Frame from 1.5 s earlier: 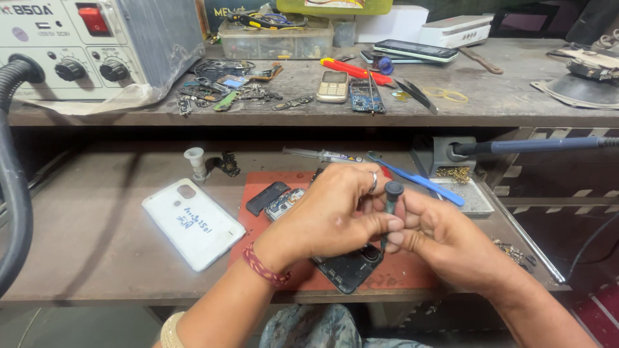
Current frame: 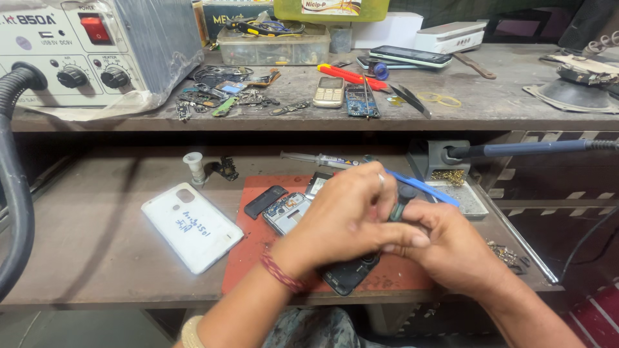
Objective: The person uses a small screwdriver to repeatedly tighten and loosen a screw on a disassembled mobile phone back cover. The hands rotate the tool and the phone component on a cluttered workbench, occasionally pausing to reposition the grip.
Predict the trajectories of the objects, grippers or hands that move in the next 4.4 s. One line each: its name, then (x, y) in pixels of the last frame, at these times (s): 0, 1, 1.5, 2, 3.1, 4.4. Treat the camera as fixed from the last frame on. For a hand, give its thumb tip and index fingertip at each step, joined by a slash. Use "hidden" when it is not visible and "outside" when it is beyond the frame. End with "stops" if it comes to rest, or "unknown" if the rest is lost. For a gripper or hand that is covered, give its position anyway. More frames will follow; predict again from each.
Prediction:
small black and green screwdriver: (397, 216) (391, 213) (385, 210) (391, 217) (381, 214) (375, 214)
left hand: (418, 245)/(371, 216) (400, 226)/(390, 202) (397, 228)/(367, 208) (383, 219)/(396, 209) (396, 237)/(363, 215) (406, 244)/(382, 210)
right hand: (385, 248)/(387, 238) (389, 240)/(379, 235) (384, 245)/(384, 245) (392, 234)/(372, 216) (387, 245)/(375, 237) (388, 247)/(368, 224)

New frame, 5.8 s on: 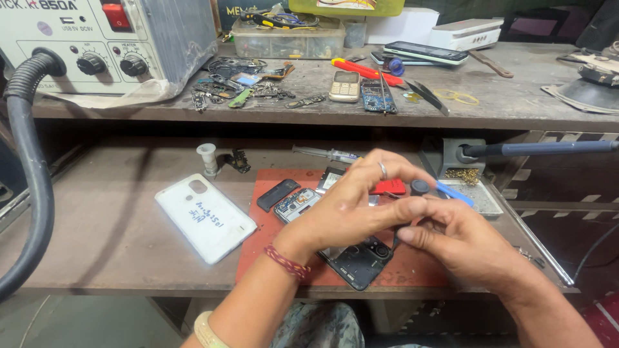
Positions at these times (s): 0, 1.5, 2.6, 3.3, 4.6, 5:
small black and green screwdriver: (406, 217) (395, 206) (391, 208) (402, 216) (411, 206) (409, 211)
left hand: (422, 211)/(425, 187) (417, 207)/(389, 182) (427, 226)/(383, 200) (421, 241)/(385, 211) (424, 214)/(403, 202) (421, 192)/(431, 180)
right hand: (402, 235)/(386, 221) (394, 237)/(379, 226) (386, 240)/(381, 234) (413, 233)/(388, 234) (397, 231)/(392, 220) (407, 233)/(392, 219)

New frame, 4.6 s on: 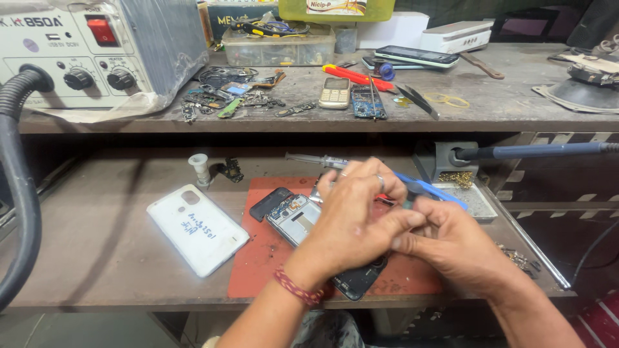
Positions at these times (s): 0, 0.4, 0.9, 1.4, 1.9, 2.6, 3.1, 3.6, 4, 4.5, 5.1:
small black and green screwdriver: (404, 213) (402, 218) (399, 217) (394, 215) (391, 215) (392, 218) (406, 228) (393, 209) (388, 220) (388, 230) (386, 223)
disassembled black smartphone: (327, 246) (327, 246) (327, 246) (327, 246) (327, 246) (327, 246) (327, 246) (328, 250) (327, 251) (311, 245) (314, 244)
left hand: (417, 221)/(395, 209) (412, 200)/(423, 187) (417, 212)/(391, 194) (416, 216)/(394, 190) (413, 219)/(392, 195) (397, 211)/(402, 182) (407, 227)/(412, 210) (357, 253)/(365, 239) (354, 253)/(359, 237) (346, 231)/(355, 217) (345, 229)/(361, 213)
right hand: (391, 238)/(386, 227) (402, 239)/(386, 225) (404, 245)/(385, 223) (391, 236)/(377, 215) (387, 238)/(375, 210) (394, 243)/(388, 215) (403, 249)/(398, 247) (395, 232)/(382, 201) (388, 239)/(382, 207) (391, 245)/(384, 217) (387, 247)/(382, 219)

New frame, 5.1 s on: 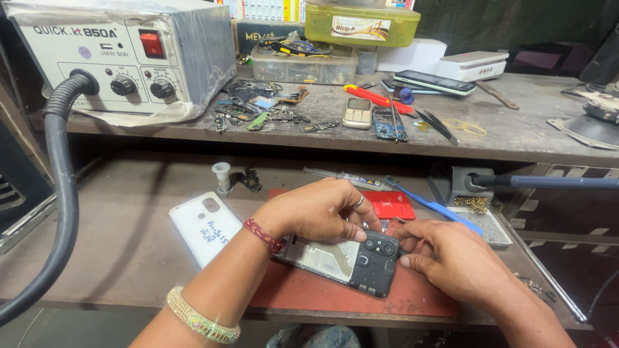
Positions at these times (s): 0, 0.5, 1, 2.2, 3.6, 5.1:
small black and green screwdriver: (399, 242) (400, 242) (401, 211) (385, 233) (396, 251) (395, 248)
left hand: (361, 244)/(377, 230) (362, 240)/(377, 229) (361, 244)/(378, 234) (354, 254)/(372, 240) (409, 252)/(424, 230) (409, 250)/(413, 222)
right hand: (400, 265)/(396, 237) (411, 252)/(404, 236) (410, 229)/(399, 212) (388, 254)/(381, 232) (402, 269)/(396, 260) (396, 274)/(390, 269)

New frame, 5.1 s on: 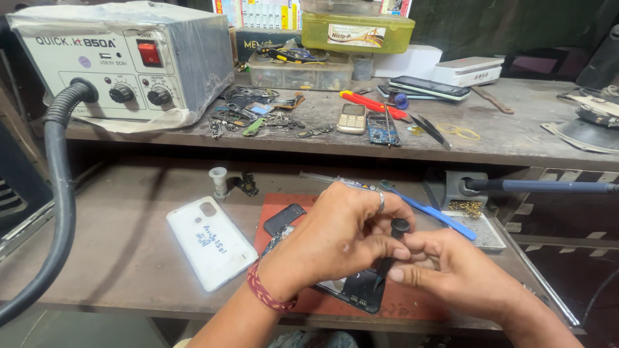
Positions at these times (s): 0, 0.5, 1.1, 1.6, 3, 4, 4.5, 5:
small black and green screwdriver: (391, 250) (392, 244) (378, 244) (388, 245) (384, 249) (394, 246) (389, 244) (387, 242)
left hand: (403, 252)/(407, 224) (410, 250)/(398, 222) (393, 249)/(383, 226) (411, 255)/(380, 235) (379, 243)/(413, 230) (391, 239)/(416, 201) (416, 257)/(401, 222) (399, 245)/(400, 219)
right hand: (393, 277)/(387, 271) (384, 267)/(401, 259) (389, 270)/(375, 259) (379, 268)/(394, 263) (386, 266)/(368, 250) (390, 267)/(373, 254) (393, 272)/(388, 270) (382, 263)/(372, 254)

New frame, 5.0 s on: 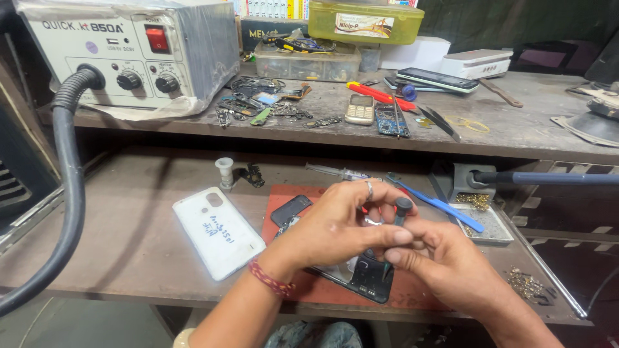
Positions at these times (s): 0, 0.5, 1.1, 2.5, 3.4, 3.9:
small black and green screwdriver: (395, 236) (389, 235) (388, 240) (404, 244) (405, 248) (401, 244)
left hand: (408, 239)/(409, 213) (406, 237)/(371, 218) (389, 235)/(404, 224) (420, 269)/(387, 234) (415, 252)/(424, 221) (424, 252)/(427, 201)
right hand: (388, 257)/(378, 247) (395, 266)/(381, 252) (389, 260)/(371, 248) (390, 269)/(401, 268) (408, 269)/(412, 265) (398, 264)/(390, 262)

